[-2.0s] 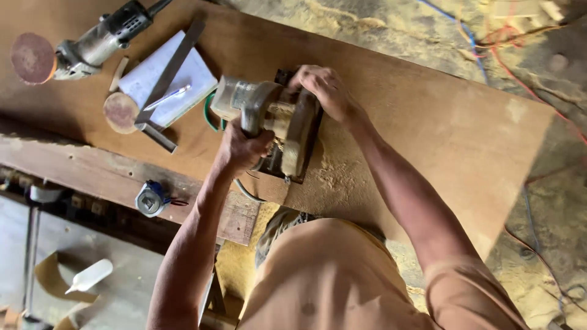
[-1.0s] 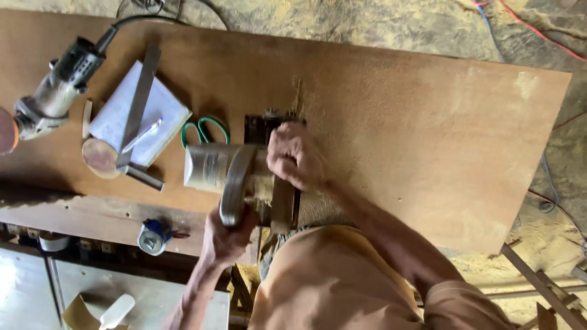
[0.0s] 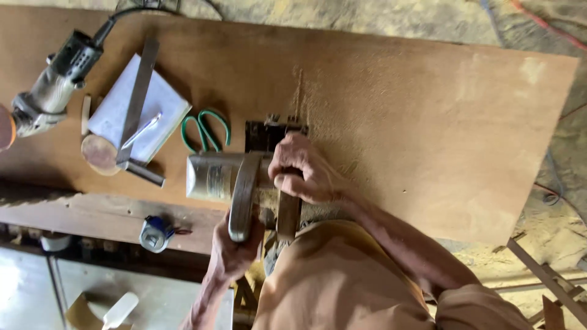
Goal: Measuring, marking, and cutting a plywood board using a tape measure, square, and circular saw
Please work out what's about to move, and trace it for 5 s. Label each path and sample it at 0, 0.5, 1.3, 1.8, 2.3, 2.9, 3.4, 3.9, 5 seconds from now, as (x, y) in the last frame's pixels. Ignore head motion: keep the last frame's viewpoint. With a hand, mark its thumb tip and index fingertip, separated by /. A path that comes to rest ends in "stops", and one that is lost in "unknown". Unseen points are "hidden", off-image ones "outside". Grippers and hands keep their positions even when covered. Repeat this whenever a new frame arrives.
silver circular saw: (259, 182) (254, 210) (257, 223) (258, 228) (258, 225) (258, 226) (260, 217) (265, 208) (262, 192)
left hand: (262, 223)/(260, 214) (249, 247)/(247, 237) (247, 260)/(246, 247) (252, 248)/(250, 239) (251, 246)/(248, 244) (249, 248)/(248, 252) (249, 241)/(247, 247) (249, 231)/(250, 237) (249, 207)/(248, 212)
right hand: (282, 180)/(277, 182) (326, 134)/(321, 129) (322, 206)/(327, 179) (332, 219)/(347, 193) (343, 213)/(349, 194) (347, 202)/(345, 187) stops

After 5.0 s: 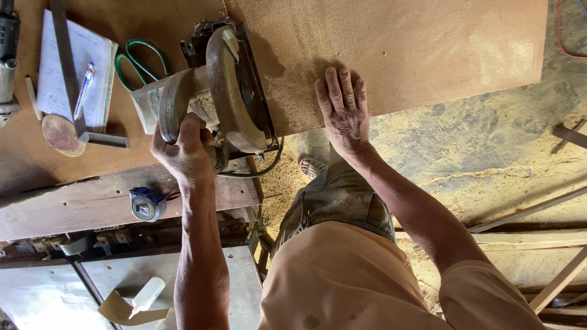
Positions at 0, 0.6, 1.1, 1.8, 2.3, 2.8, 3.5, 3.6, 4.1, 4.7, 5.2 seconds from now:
silver circular saw: (204, 94) (202, 84) (201, 78) (198, 75) (203, 88) (207, 94) (218, 124) (219, 128) (224, 139) stops
left hand: (195, 117)/(197, 124) (193, 114)/(192, 118) (188, 107)/(189, 113) (185, 107)/(186, 112) (189, 120)/(188, 125) (193, 125)/(193, 132) (204, 156)/(203, 158) (206, 160)/(204, 162) (211, 174)/(212, 175) (210, 180)/(214, 181) (212, 177)/(213, 176)
right hand: (332, 99)/(316, 80) (214, 137)/(185, 113) (211, 130)/(184, 105) (211, 125)/(186, 105) (214, 139)/(193, 121) (218, 143)/(196, 126) (229, 177)/(211, 162) (232, 182)/(213, 166) (238, 194)/(220, 181) (238, 199)/(222, 186) (234, 201)/(220, 187)

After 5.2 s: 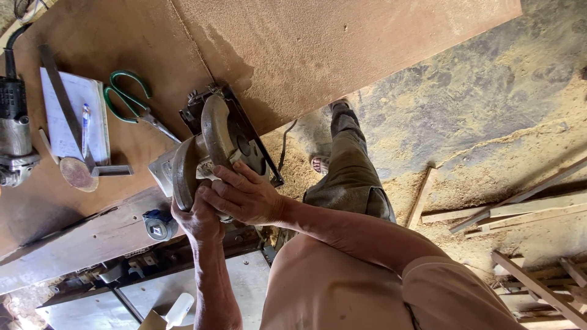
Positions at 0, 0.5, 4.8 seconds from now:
silver circular saw: (205, 150) (202, 152) outside
left hand: (203, 186)/(204, 184) (201, 181)/(207, 181) outside
right hand: (216, 203)/(199, 191) (215, 197)/(198, 192) outside

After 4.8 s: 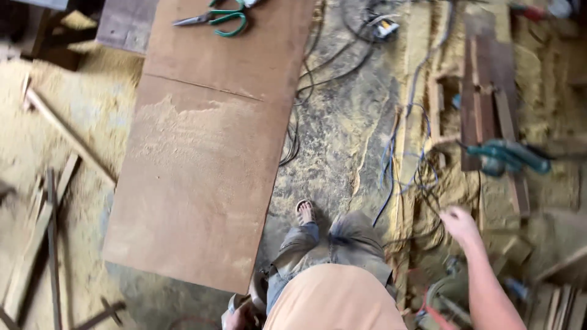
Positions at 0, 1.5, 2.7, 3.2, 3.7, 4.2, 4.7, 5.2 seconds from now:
silver circular saw: (244, 310) (351, 207) (313, 128) (311, 127) (313, 128) (312, 130) (313, 116) (309, 118)
left hand: (253, 301)/(254, 299) (372, 222)/(353, 233) (329, 129)/(327, 139) (329, 128)/(329, 137) (332, 137)/(328, 147) (335, 141)/(324, 174) (338, 127)/(332, 134) (336, 133)/(335, 143)
right hand: (441, 211)/(444, 214) (294, 51)/(293, 53) (279, 100)/(286, 94) (277, 99)/(286, 93) (277, 99)/(286, 91) (277, 99)/(284, 88) (279, 102)/(283, 89) (277, 97)/(282, 89)

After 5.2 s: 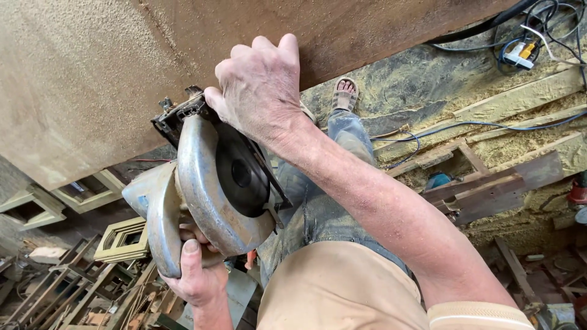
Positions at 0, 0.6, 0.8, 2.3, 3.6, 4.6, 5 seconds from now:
silver circular saw: (200, 183) (198, 180) (198, 178) (193, 169) (185, 158) (179, 151) (178, 148)
left hand: (194, 244)/(194, 236) (191, 241)/(192, 240) (189, 242)/(189, 236) (184, 235)/(186, 233) (177, 228)/(177, 225) (169, 223)/(168, 218) (169, 221)/(165, 216)
right hand: (205, 93)/(232, 81) (206, 86)/(231, 81) (207, 84)/(231, 82) (202, 79)/(229, 70) (196, 63)/(222, 56) (192, 50)/(216, 50) (193, 48)/(212, 36)

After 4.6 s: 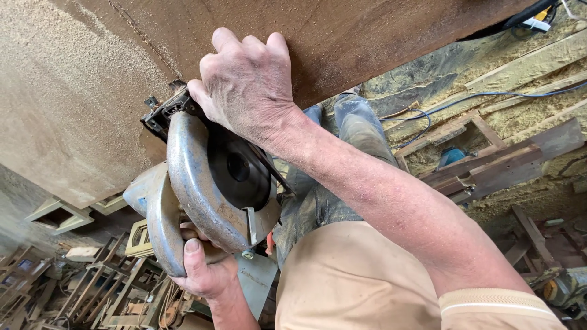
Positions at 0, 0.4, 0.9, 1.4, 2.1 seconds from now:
silver circular saw: (194, 179) (193, 176) (191, 175) (190, 174) (186, 169)
left hand: (194, 244)/(192, 238) (193, 243)/(189, 237) (192, 241)/(183, 232) (191, 238)/(187, 234) (186, 234)/(172, 219)
right hand: (195, 82)/(217, 78) (194, 79)/(212, 66) (190, 78)/(210, 64) (185, 77)/(213, 64) (184, 70)/(215, 63)

